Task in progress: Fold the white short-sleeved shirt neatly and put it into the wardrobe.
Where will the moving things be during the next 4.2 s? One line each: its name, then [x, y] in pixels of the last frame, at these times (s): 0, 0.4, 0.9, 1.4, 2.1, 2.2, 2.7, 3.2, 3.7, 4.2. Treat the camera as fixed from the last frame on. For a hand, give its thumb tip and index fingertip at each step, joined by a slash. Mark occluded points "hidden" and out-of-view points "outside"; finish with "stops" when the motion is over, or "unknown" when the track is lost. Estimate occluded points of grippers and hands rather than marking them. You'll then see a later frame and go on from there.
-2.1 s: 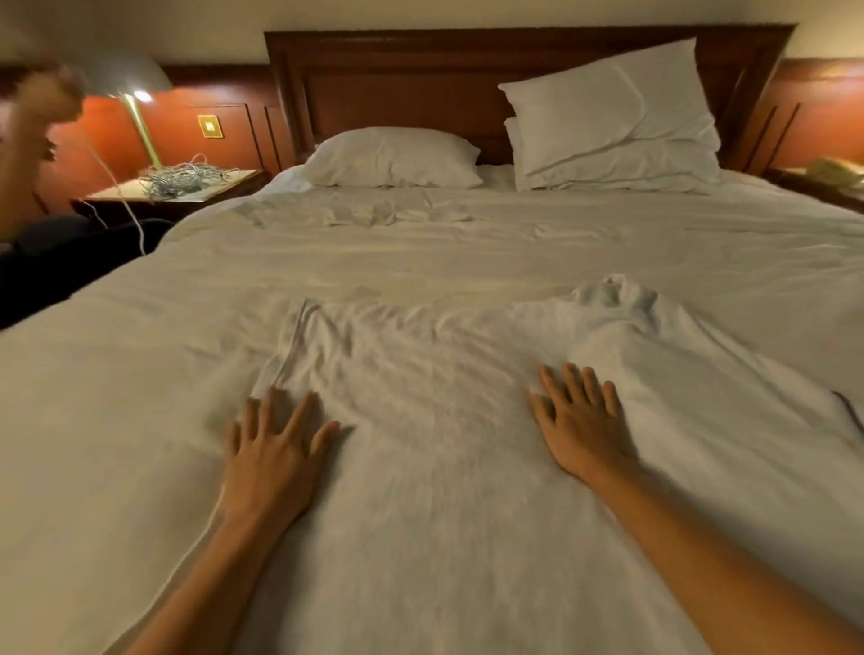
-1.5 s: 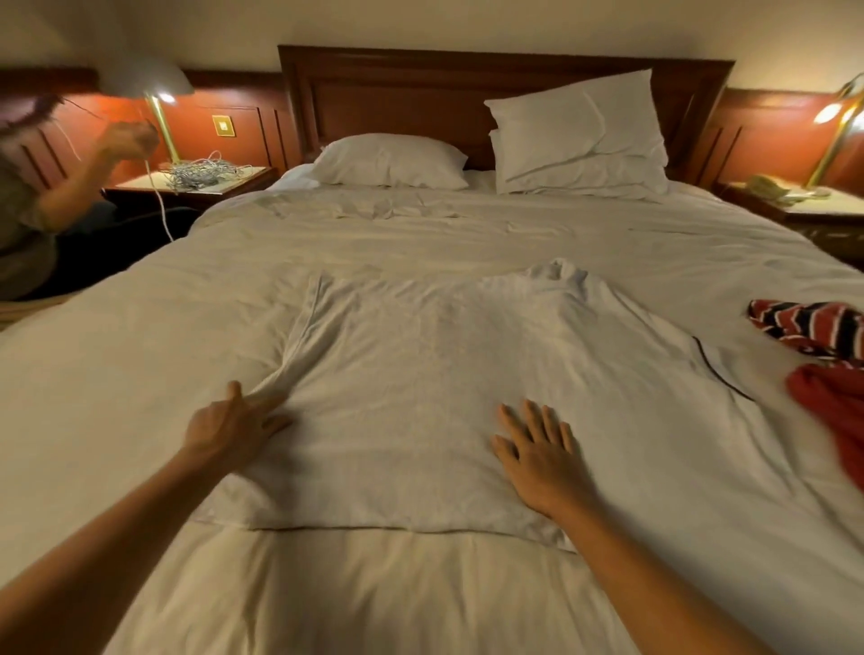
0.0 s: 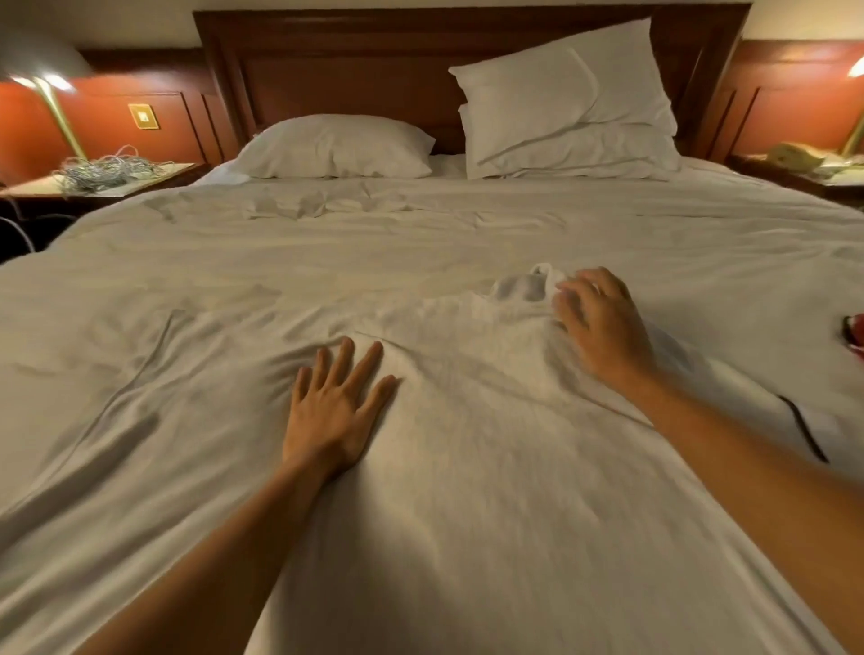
white polo shirt with navy stripes: [473, 466] [461, 450] [467, 448] [468, 437] [469, 439] [475, 441] [477, 492] [380, 565] outside outside
left hand: [388, 383]/[376, 339] [388, 356]/[382, 321] [387, 355]/[379, 324] [386, 354]/[379, 324] [387, 356]/[380, 325] [387, 355]/[380, 325] [299, 425]/[299, 381] [67, 596]/[77, 512] outside outside
right hand: [563, 296]/[565, 293] [530, 289]/[541, 308] [526, 356]/[532, 327] [556, 262]/[565, 233] [611, 321]/[612, 315] [620, 322]/[632, 324] [703, 442]/[715, 399] [573, 614]/[597, 530] outside outside

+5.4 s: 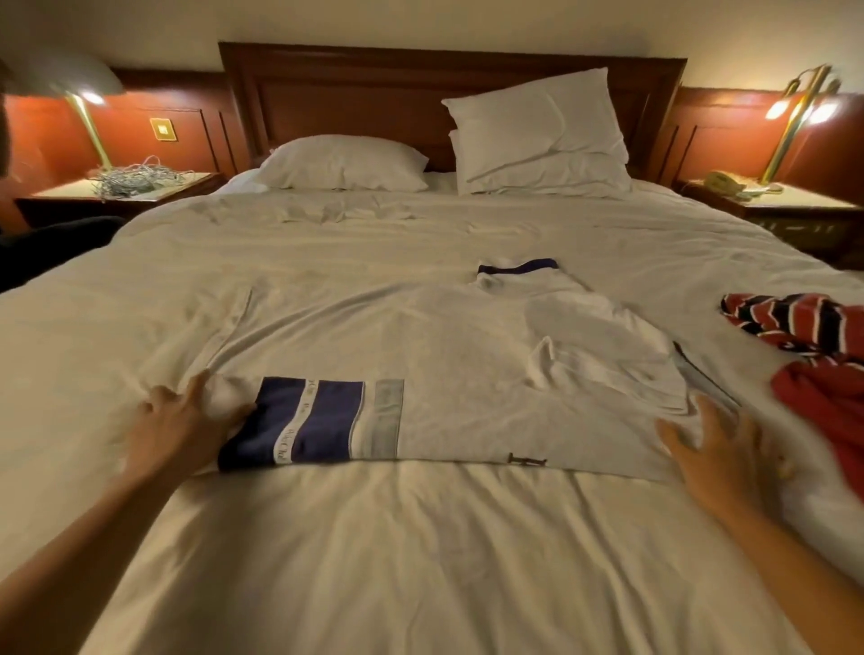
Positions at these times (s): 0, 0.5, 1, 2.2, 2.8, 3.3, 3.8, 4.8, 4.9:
white polo shirt with navy stripes: [452, 371] [453, 374] [446, 453] [433, 435] [464, 432] [479, 433] [465, 433] stops
left hand: [251, 411]/[209, 382] [215, 395]/[189, 376] [173, 505]/[170, 456] [367, 434]/[367, 414] [408, 436]/[402, 405] [403, 435]/[385, 402] [573, 413]/[566, 400] [558, 449]/[555, 432] [552, 449]/[553, 431]
right hand: [663, 426]/[703, 404] [692, 423]/[725, 398] [634, 516]/[637, 440] [608, 432]/[633, 443] [688, 452]/[713, 423] [742, 488]/[750, 450] [638, 420]/[638, 404] [711, 482]/[727, 453] [710, 480]/[712, 449]

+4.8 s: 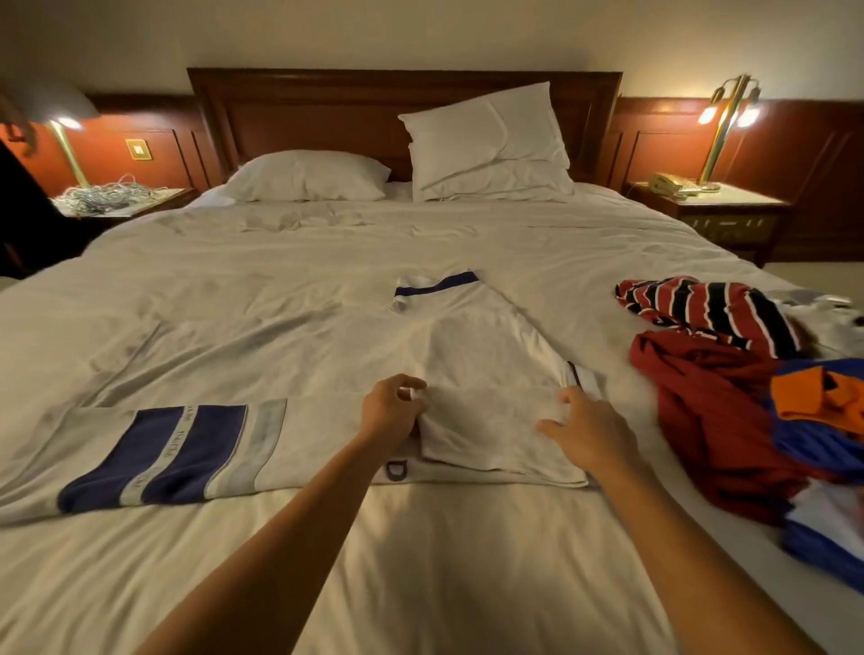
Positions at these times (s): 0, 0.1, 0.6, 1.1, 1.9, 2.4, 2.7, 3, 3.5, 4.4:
white polo shirt with navy stripes: [344, 392] [342, 393] [348, 394] [341, 400] [333, 397] [320, 411] [320, 422] [326, 421] [325, 424] [294, 429]
left hand: [424, 401]/[425, 389] [418, 401]/[424, 388] [452, 447]/[427, 397] [224, 445]/[230, 408] [110, 421]/[76, 403] [41, 428]/[28, 427] [125, 434]/[120, 403] [231, 438]/[238, 403] [258, 353]/[255, 324] [154, 356]/[152, 357]
right hand: [540, 421]/[561, 399] [537, 418]/[545, 396] [538, 417]/[552, 384] [442, 433]/[446, 394] [545, 409]/[592, 399] [547, 414]/[596, 388] [478, 420]/[488, 391] [388, 431]/[398, 397] [367, 338]/[382, 313] [421, 361]/[464, 350]

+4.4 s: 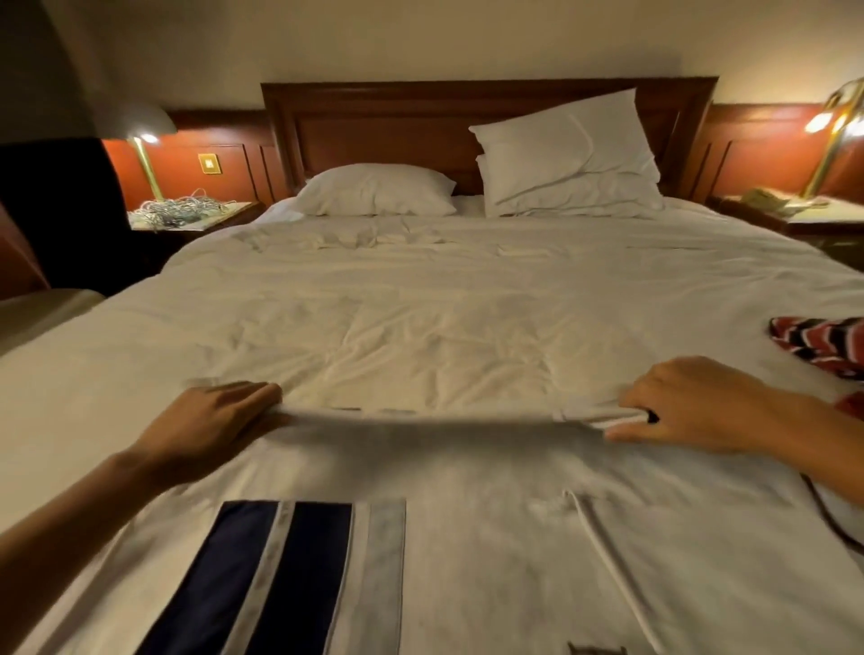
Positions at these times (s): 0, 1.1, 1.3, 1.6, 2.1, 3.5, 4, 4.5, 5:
white polo shirt with navy stripes: [452, 520] [443, 548] [442, 558] [449, 543] [444, 548] [558, 587] [494, 557] [496, 548] [498, 543]
left hand: [282, 416]/[272, 412] [154, 508]/[167, 506] [192, 527]/[167, 542] [322, 479]/[310, 437] [268, 483]/[246, 435] [668, 448]/[659, 471] [601, 487]/[605, 465] [618, 501]/[604, 449] [522, 537]/[515, 471]
right hand: [614, 438]/[650, 419] [622, 529]/[615, 528] [611, 565]/[621, 550] [479, 469]/[480, 440] [462, 485]/[483, 437] [832, 478]/[813, 456] [738, 476]/[732, 469] [686, 486]/[663, 440] [660, 488]/[667, 453]

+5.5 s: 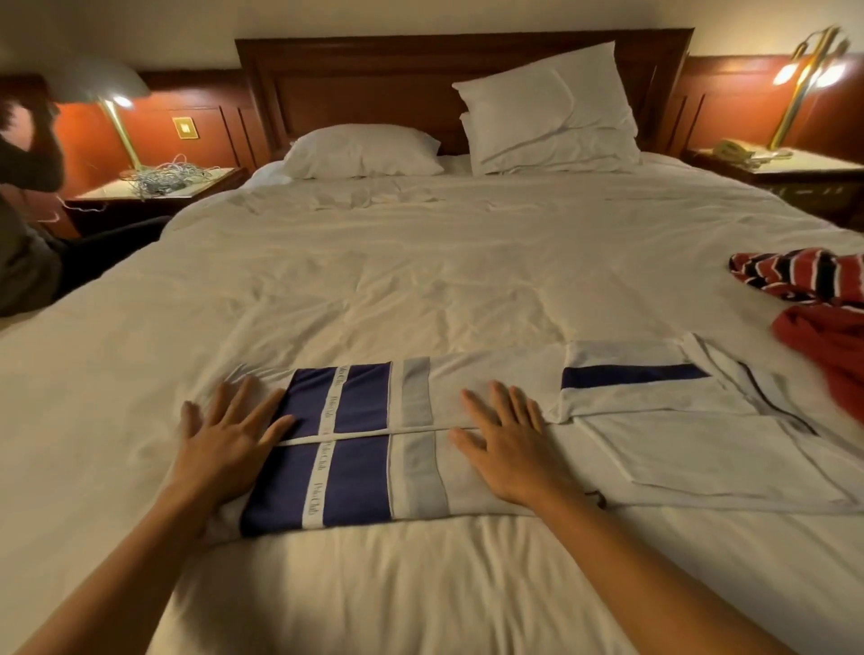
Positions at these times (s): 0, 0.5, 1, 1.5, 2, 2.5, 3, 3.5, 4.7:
white polo shirt with navy stripes: [486, 432] [472, 434] [543, 432] [618, 426] [623, 430] [609, 427] [606, 425] [600, 424] [475, 437]
left hand: [285, 422]/[278, 385] [253, 411]/[238, 405] [349, 349]/[350, 327] [476, 412]/[460, 382] [478, 419]/[462, 384] [461, 396]/[447, 369] [457, 397]/[447, 369] [451, 389]/[447, 373] [434, 436]/[361, 352]
right hand: [456, 432]/[467, 387] [457, 432]/[466, 388] [507, 394]/[499, 377] [519, 426]/[557, 373] [546, 430]/[556, 380] [510, 422]/[526, 378] [672, 384]/[671, 347] [686, 380]/[727, 349] [442, 372]/[446, 334]

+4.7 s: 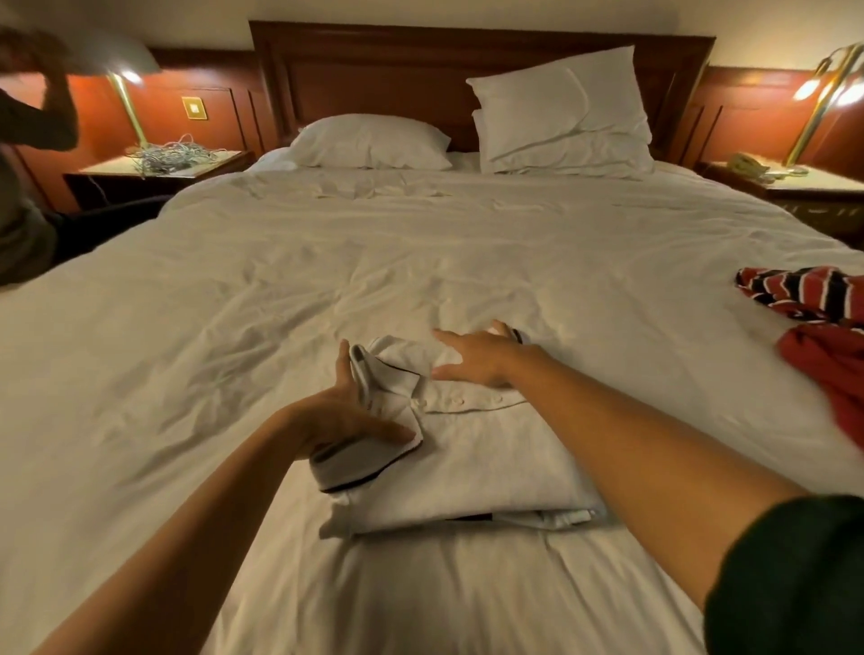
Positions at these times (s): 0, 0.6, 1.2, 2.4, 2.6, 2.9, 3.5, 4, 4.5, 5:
white polo shirt with navy stripes: [459, 439] [531, 347] [543, 454] [528, 461] [515, 449] [508, 448] [502, 461] stops
left hand: [413, 435]/[346, 343] [471, 265]/[466, 219] [435, 475]/[415, 446] [449, 414]/[421, 391] [475, 415]/[444, 389] [443, 389]/[429, 366] [413, 355]/[417, 365] [434, 338]/[430, 366] [422, 353]/[407, 376] [416, 361]/[406, 364]
right hand: [429, 369]/[437, 330] [615, 276]/[628, 273] [639, 472]/[654, 439] [599, 434]/[597, 432] [549, 407]/[578, 401] [555, 385]/[580, 373] [564, 351]/[574, 379] [560, 339]/[566, 370] [579, 350]/[598, 386] [575, 367]/[593, 377]

